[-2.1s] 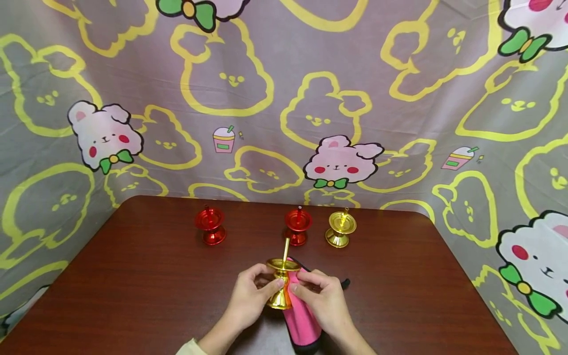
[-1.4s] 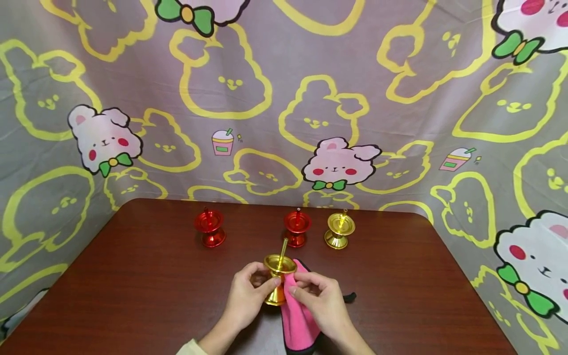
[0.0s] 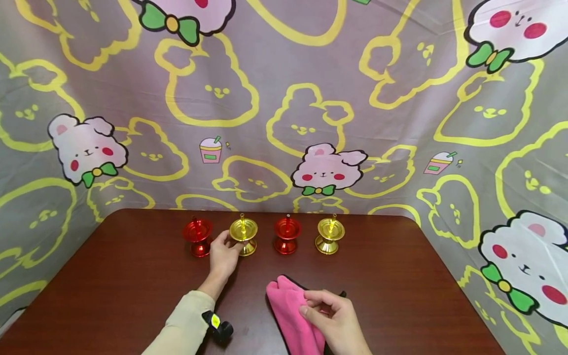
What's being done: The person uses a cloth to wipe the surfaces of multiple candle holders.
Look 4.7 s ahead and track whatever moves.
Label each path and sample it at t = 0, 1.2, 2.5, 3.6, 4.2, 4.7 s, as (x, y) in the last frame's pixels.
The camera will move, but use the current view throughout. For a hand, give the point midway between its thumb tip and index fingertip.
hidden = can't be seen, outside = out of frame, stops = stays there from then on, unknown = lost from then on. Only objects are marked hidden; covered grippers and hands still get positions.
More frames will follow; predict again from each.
red candle holder: (287, 236) (287, 236) (286, 236) (265, 313) (269, 337) (268, 332)
pink cloth with black trim: (295, 316) (300, 317) (312, 318) (308, 315) (295, 322) (293, 320)
left hand: (242, 238) (269, 256) (285, 240) (267, 309) (268, 340) (270, 334)
right hand: (302, 304) (311, 307) (327, 315) (314, 297) (291, 302) (285, 308)

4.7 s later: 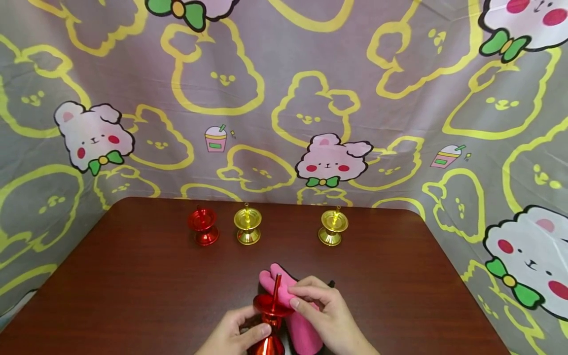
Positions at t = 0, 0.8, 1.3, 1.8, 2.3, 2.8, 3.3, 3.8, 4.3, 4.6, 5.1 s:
red candle holder: (271, 320) (272, 318) (273, 312) (277, 303) (277, 305) (280, 305) (278, 301) (279, 300) (275, 299) (274, 298) (276, 306)
pink cloth with black trim: (296, 310) (296, 310) (298, 311) (300, 311) (297, 311) (300, 303) (294, 292) (298, 297) (298, 306) (297, 305) (294, 296)
left hand: (272, 322) (274, 317) (279, 312) (282, 306) (282, 307) (278, 303) (276, 299) (280, 299) (281, 297) (279, 296) (274, 301)

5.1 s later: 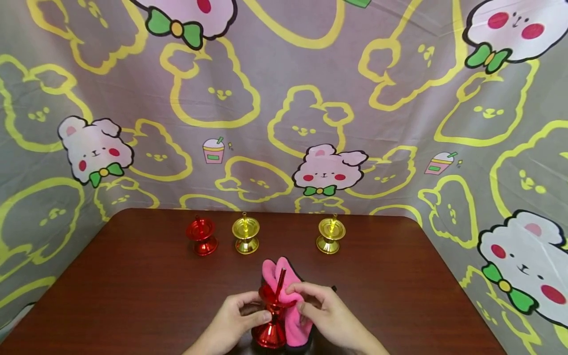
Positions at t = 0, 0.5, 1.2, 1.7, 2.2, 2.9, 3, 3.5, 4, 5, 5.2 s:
red candle holder: (273, 314) (277, 315) (273, 307) (272, 296) (276, 303) (275, 310) (275, 309) (276, 306) (277, 301) (270, 306) (269, 307)

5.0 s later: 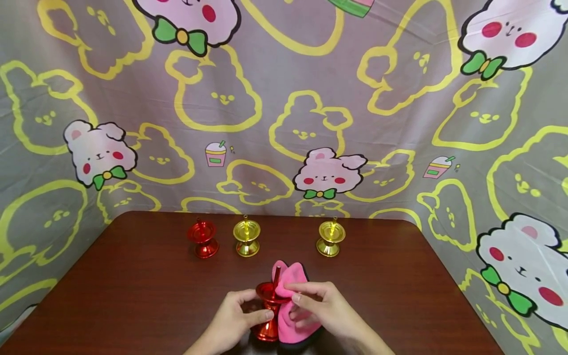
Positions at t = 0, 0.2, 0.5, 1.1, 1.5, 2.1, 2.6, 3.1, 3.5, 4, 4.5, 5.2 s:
red candle holder: (271, 308) (270, 309) (272, 308) (270, 297) (274, 302) (278, 311) (277, 307) (271, 298) (268, 295) (278, 303) (280, 310) (276, 297)
pink cloth with black trim: (293, 303) (292, 303) (293, 303) (293, 298) (292, 296) (290, 295) (289, 292) (289, 290) (290, 288) (284, 286) (284, 286) (292, 285)

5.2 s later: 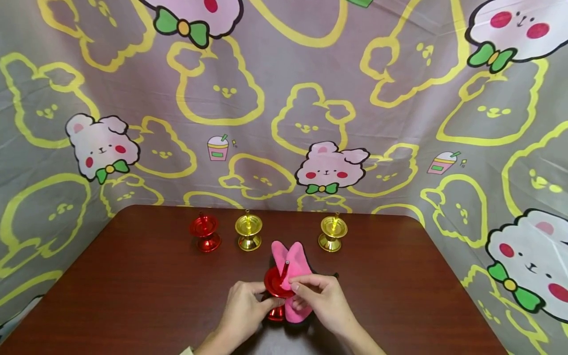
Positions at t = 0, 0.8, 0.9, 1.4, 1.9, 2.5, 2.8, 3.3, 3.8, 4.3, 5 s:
red candle holder: (278, 292) (282, 296) (282, 298) (281, 305) (274, 294) (270, 286) (267, 289) (268, 290) (269, 289) (270, 284) (270, 284)
pink cloth with black trim: (294, 280) (293, 281) (291, 281) (286, 285) (289, 283) (294, 282) (294, 286) (292, 290) (289, 294) (291, 279) (290, 287)
left hand: (284, 299) (281, 299) (279, 298) (284, 308) (281, 297) (272, 296) (274, 293) (275, 294) (274, 290) (272, 283) (272, 283)
right hand: (289, 286) (296, 287) (297, 288) (295, 290) (288, 287) (279, 290) (274, 293) (280, 288) (287, 279) (300, 266) (288, 280)

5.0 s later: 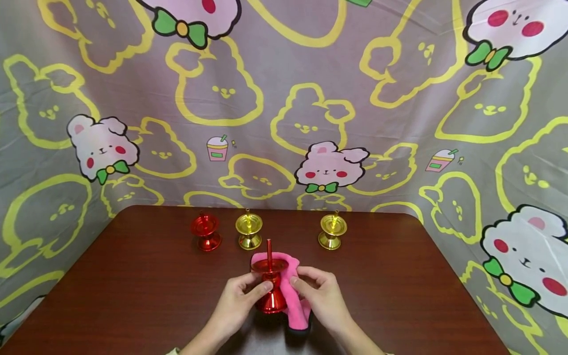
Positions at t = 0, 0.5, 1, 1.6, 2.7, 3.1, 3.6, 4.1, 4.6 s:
right hand: (288, 278) (282, 285) (285, 287) (284, 290) (289, 285) (286, 291) (285, 292) (287, 290) (288, 287)

